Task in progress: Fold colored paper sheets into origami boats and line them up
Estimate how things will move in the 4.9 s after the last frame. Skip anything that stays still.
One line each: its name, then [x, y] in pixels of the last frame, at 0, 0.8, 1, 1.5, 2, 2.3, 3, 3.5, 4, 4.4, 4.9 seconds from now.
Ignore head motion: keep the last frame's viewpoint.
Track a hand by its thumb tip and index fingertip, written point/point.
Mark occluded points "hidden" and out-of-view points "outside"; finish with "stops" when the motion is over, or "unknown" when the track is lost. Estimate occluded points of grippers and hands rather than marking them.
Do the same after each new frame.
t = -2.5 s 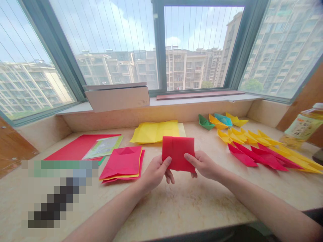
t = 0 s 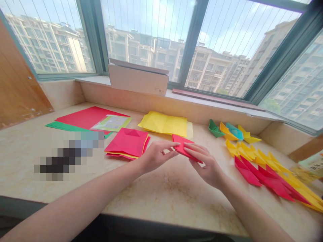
red folded origami paper: [184, 147] [177, 154] [177, 154] [177, 159] [176, 160] [177, 161] [177, 156] [180, 147] [181, 150] [180, 152] [182, 159]
left hand: [179, 153]/[181, 147] [176, 164]/[174, 166] [174, 163]/[177, 162] [172, 162]/[177, 164] unknown
right hand: [191, 160]/[184, 149] [178, 172]/[172, 170] [178, 171]/[171, 169] [183, 159]/[179, 162] [182, 157]/[176, 157] [183, 152]/[176, 153] [187, 155]/[185, 154] [196, 151]/[193, 150] [196, 147]/[192, 146] [195, 147]/[192, 142] [191, 152]/[183, 146]

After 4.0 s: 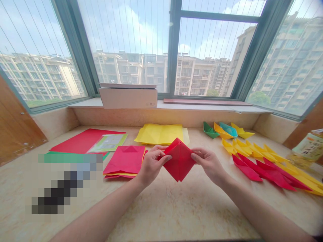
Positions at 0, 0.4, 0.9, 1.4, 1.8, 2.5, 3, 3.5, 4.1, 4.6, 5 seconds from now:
red folded origami paper: [178, 159] [178, 161] [181, 168] [181, 176] [179, 166] [178, 159] [175, 163] [176, 160] [184, 156] [180, 157] [176, 166]
left hand: [171, 155]/[166, 162] [172, 155]/[166, 145] [175, 160]/[178, 156] [180, 170]/[180, 167] [175, 157]/[177, 157] [163, 148]/[175, 154] [165, 151]/[170, 146] [168, 151]/[170, 154] [174, 159]/[171, 157] [175, 159]/[171, 157] [175, 160]/[177, 152]
right hand: [192, 154]/[189, 153] [192, 154]/[188, 149] [188, 160]/[181, 155] [185, 166]/[178, 161] [185, 163]/[180, 154] [185, 168]/[184, 175] [182, 175]/[181, 181] [186, 164]/[182, 156] [183, 166]/[180, 164] [189, 167]/[183, 154] [192, 169]/[176, 169]

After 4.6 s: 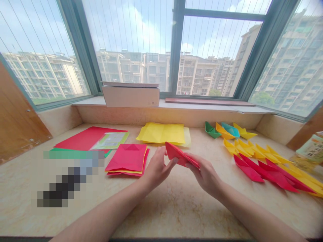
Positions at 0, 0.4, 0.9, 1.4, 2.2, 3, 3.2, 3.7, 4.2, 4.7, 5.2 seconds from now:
red folded origami paper: [181, 156] [178, 165] [179, 171] [179, 168] [181, 168] [179, 159] [178, 159] [181, 157] [180, 154] [180, 154] [183, 161]
left hand: [176, 158]/[172, 156] [176, 159]/[179, 151] [176, 158]/[179, 154] [175, 157]/[176, 150] [179, 168]/[181, 151] [178, 160]/[182, 156] [181, 172]/[184, 155] [179, 164]/[184, 156] [175, 158]/[179, 153] [177, 159]/[180, 154] [179, 170]/[178, 176]
right hand: [190, 165]/[184, 153] [193, 168]/[177, 167] [189, 175]/[177, 174] [193, 171]/[184, 168] [194, 171]/[185, 165] [191, 162]/[186, 164] [191, 160]/[184, 158] [190, 158]/[188, 148] [197, 155]/[197, 154] [197, 152]/[201, 151] [192, 162]/[187, 166]

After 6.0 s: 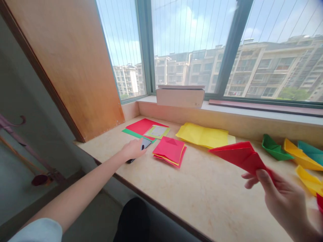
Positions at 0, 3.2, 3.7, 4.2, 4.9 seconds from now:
red folded origami paper: [243, 158] hidden hidden [232, 180] [221, 163]

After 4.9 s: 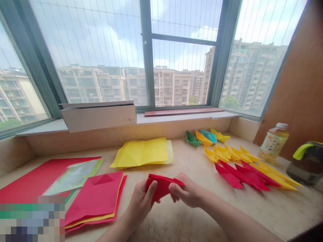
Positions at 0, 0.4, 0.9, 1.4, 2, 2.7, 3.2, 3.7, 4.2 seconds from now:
red folded origami paper: [163, 186] [163, 188] [163, 192] [164, 191] [164, 189] [165, 174] [162, 181] [162, 179] [160, 181]
left hand: [159, 180]/[162, 187] [160, 185]/[159, 188] [162, 186]/[163, 196] [161, 183]/[163, 194] [161, 182]/[163, 190] [159, 184]/[157, 166] [167, 190]/[161, 168] [163, 189]/[159, 166] [163, 187]/[159, 165]
right hand: [168, 188]/[175, 206] [166, 192]/[169, 207] [163, 199]/[164, 210] [169, 186]/[173, 206] [178, 176]/[177, 202] [168, 180]/[165, 182] [166, 186]/[164, 189] [169, 183]/[163, 178] [168, 185]/[161, 173]

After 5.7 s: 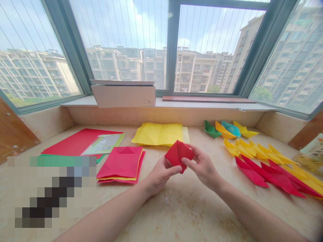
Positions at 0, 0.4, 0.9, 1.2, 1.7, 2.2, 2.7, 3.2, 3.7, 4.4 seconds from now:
red folded origami paper: [179, 155] [180, 159] [180, 162] [183, 167] [185, 169] [185, 170] [182, 170] [179, 173] [180, 174] [182, 176]
left hand: [184, 168]/[183, 157] [187, 169]/[186, 165] [187, 170]/[184, 163] [188, 173]/[186, 172] [186, 173]/[180, 184] [187, 172]/[182, 187] [181, 163]/[179, 157] [182, 171]/[185, 167] [180, 168]/[183, 165] [174, 159]/[175, 161]
right hand: [183, 159]/[184, 146] [183, 161]/[179, 166] [187, 159]/[182, 172] [190, 157]/[188, 173] [190, 155]/[193, 171] [193, 160]/[190, 174] [179, 172]/[182, 170] [179, 179]/[183, 173] [178, 177]/[180, 174] [184, 160]/[194, 171]

